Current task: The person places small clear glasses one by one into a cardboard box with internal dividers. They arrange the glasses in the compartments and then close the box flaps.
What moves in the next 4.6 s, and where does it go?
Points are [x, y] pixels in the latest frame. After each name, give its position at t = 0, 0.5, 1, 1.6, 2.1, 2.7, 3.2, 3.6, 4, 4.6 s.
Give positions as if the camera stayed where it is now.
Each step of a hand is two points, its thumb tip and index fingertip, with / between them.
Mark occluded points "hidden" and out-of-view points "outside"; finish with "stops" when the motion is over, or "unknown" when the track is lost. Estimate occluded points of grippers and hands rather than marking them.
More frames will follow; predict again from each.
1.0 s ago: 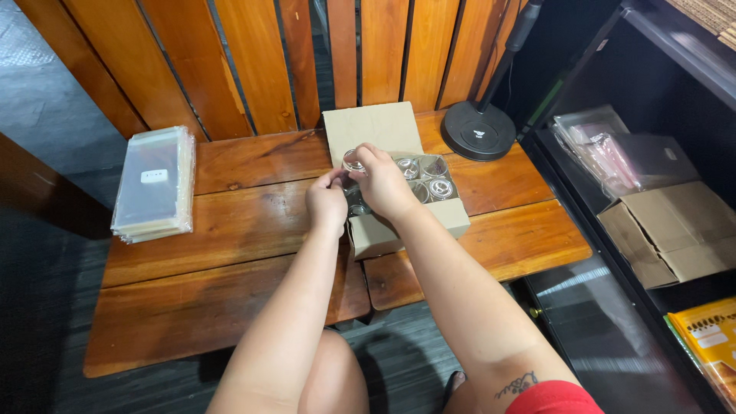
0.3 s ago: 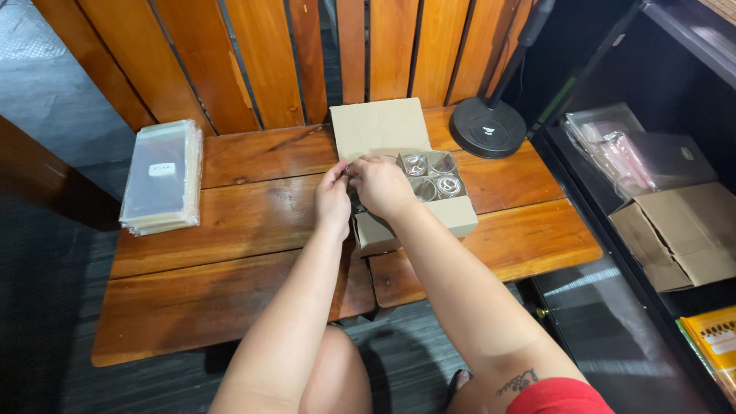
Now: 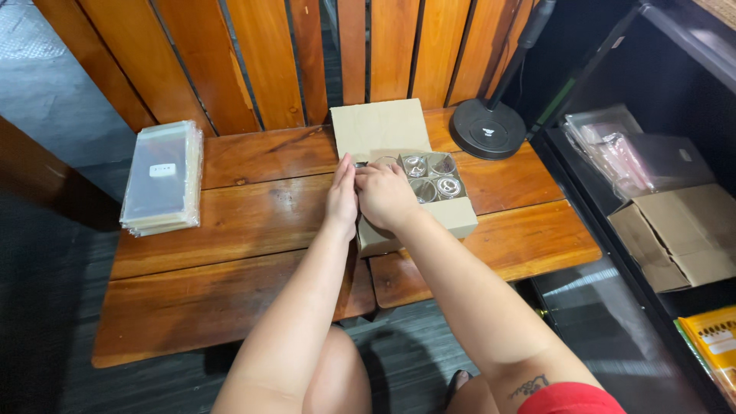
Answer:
small cardboard box with dividers: [411, 199] [411, 199] [411, 199] [411, 199] [411, 199] [410, 196] [411, 201] [410, 205] [405, 207] [272, 209]
left hand: [354, 166]/[350, 153] [349, 163]/[351, 155] [376, 165]/[377, 154] [383, 161]/[383, 159] [344, 145]/[343, 145] [364, 155]/[364, 148] [358, 199]/[370, 183] [374, 234]/[379, 200] [377, 256]/[368, 208] [251, 262]/[240, 226]
right hand: [358, 190]/[352, 186] [448, 150]/[448, 137] [408, 160]/[401, 154] [398, 163]/[397, 159] unknown

